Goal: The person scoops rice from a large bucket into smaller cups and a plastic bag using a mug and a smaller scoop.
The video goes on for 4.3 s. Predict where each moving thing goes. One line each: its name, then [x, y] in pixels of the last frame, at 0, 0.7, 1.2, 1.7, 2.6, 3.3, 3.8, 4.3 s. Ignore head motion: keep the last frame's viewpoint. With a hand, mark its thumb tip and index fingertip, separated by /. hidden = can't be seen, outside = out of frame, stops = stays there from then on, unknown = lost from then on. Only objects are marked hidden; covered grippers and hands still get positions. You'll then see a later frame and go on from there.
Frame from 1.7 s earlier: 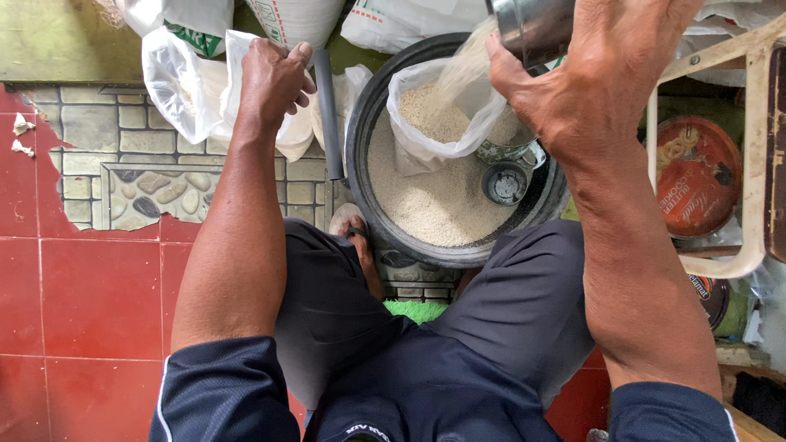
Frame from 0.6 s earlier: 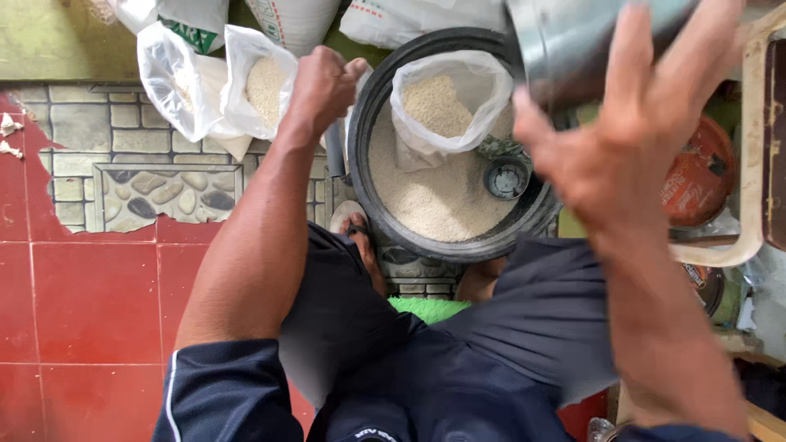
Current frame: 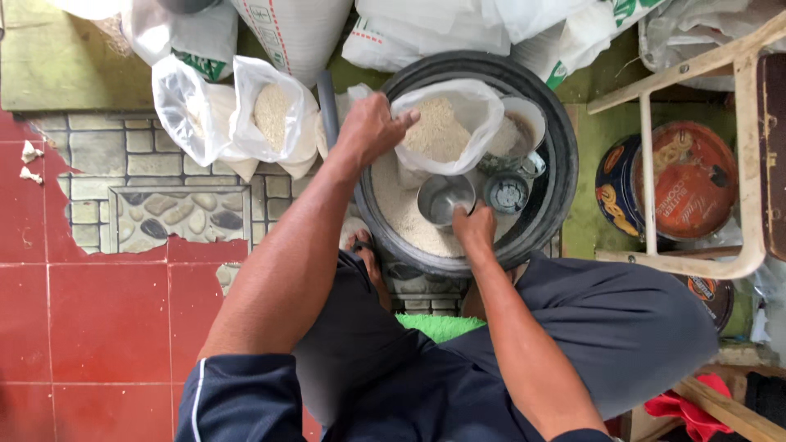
large steel measuring cup: [446, 201] [462, 203] stops
clear plastic bag of rice: [442, 129] [441, 122] [441, 108] [447, 115] [486, 86] [539, 159] [541, 183] [551, 208]
left hand: [418, 118]/[389, 132] [402, 109]/[391, 113] [423, 124]/[407, 123] [444, 138]/[435, 138] [421, 93]/[425, 131] [470, 114]/[467, 116] [451, 84]/[469, 106] [450, 98]/[450, 106]
right hand: [456, 208]/[475, 202] [472, 115]/[483, 123] [463, 100]/[471, 112] [421, 86]/[450, 111] [474, 62]/[476, 57] [529, 134]/[517, 139] [516, 151]/[514, 162] [538, 159]/[545, 175]

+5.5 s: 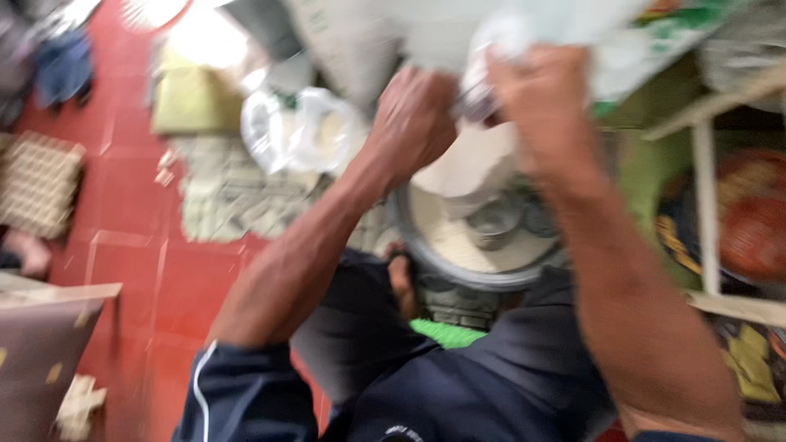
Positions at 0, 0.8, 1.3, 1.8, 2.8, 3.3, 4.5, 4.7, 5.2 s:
large steel measuring cup: [491, 222] [491, 222] [491, 222] [491, 222] [478, 208] [449, 135] [458, 130] stops
clear plastic bag of rice: [473, 145] [125, 155] [174, 143] [236, 142] [208, 125] stops
small steel measuring cup: [539, 217] [539, 217] [539, 217] [539, 217] [539, 217] [539, 217] [503, 211] [433, 187] [434, 178]
left hand: [438, 125]/[430, 118] [53, 128]/[80, 137] [142, 139]/[144, 141] [221, 147]/[219, 141] [462, 198]/[462, 206] [429, 148]/[435, 160] [480, 219]/[478, 220] [419, 205]/[418, 209] [449, 222]/[424, 208]
right hand: [484, 49]/[511, 95] [581, 80]/[556, 101] unknown

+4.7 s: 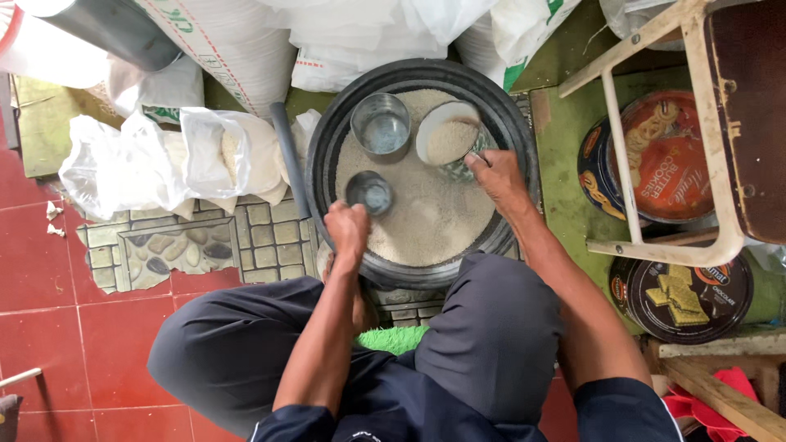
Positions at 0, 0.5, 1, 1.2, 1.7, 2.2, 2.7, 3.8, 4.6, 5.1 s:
small steel measuring cup: [368, 194] [367, 185] [367, 185] [367, 185] [374, 189] [416, 205] [419, 203] [416, 207] [413, 220] [413, 220]
green and white enamel mug: [452, 139] [452, 144] [442, 193] [446, 193] [461, 173] [462, 170] [465, 190] [470, 186] [476, 203] [473, 207]
left hand: [358, 215]/[359, 217] [394, 226]/[366, 215] [428, 211]/[412, 204] [433, 203]/[412, 187] [363, 198]/[356, 188] [408, 215]/[401, 210] [409, 218]/[403, 191] [394, 191]/[392, 220] [245, 139]/[264, 161] [266, 115]/[275, 129]
right hand: [472, 157]/[477, 170] [450, 192]/[452, 197] [446, 218]/[461, 229] [464, 209]/[479, 228] [484, 195]/[497, 207] [503, 187]/[519, 199] [498, 197]/[530, 220] [498, 201]/[532, 229] [506, 210]/[541, 243] [505, 209]/[545, 242]

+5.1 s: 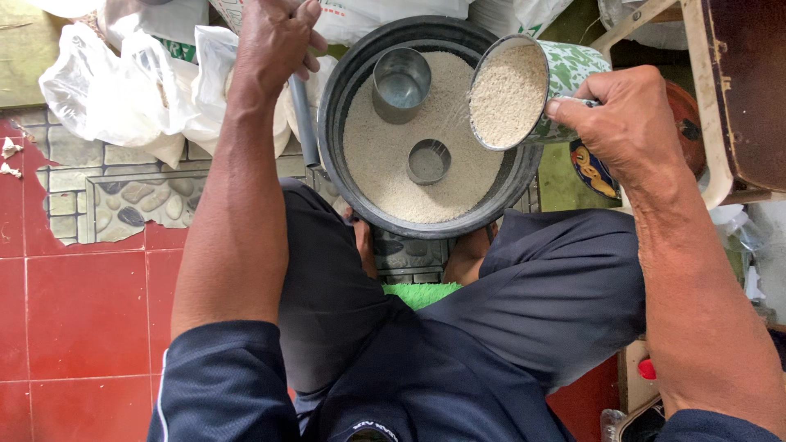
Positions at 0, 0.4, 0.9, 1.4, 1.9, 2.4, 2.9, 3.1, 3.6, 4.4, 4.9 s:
left hand: [317, 3]/[322, 24] [313, 9]/[317, 44] [300, 15]/[317, 42] [290, 11]/[299, 11] [252, 21]/[260, 29] [236, 28]/[242, 39] [236, 26]/[238, 24] [227, 31]/[234, 25] [229, 32]/[234, 30] [228, 29]/[236, 16] [229, 32]/[232, 25]
right hand: [553, 105]/[595, 128] [547, 108]/[575, 132] [550, 113]/[577, 131] [550, 110]/[589, 132] [557, 105]/[599, 132] [551, 104]/[595, 132] [562, 104]/[592, 128] [558, 106]/[591, 130] stops

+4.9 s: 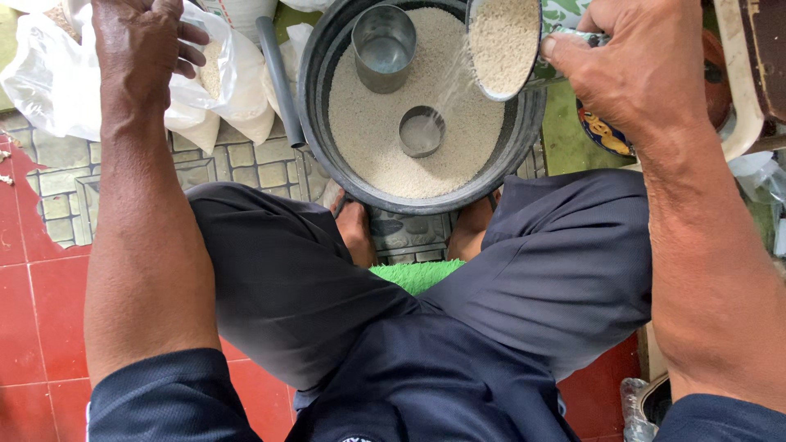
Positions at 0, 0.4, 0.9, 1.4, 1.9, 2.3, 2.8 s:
green and white enamel mug: [528, 37] [523, 40] [513, 43] [514, 41] [527, 37] [522, 40] [508, 41]
right hand: [552, 43]/[589, 65] [549, 46]/[584, 71] [538, 47]/[571, 72] [537, 43]/[587, 66] [550, 39]/[595, 62] [543, 40]/[583, 69] [528, 43]/[573, 66]

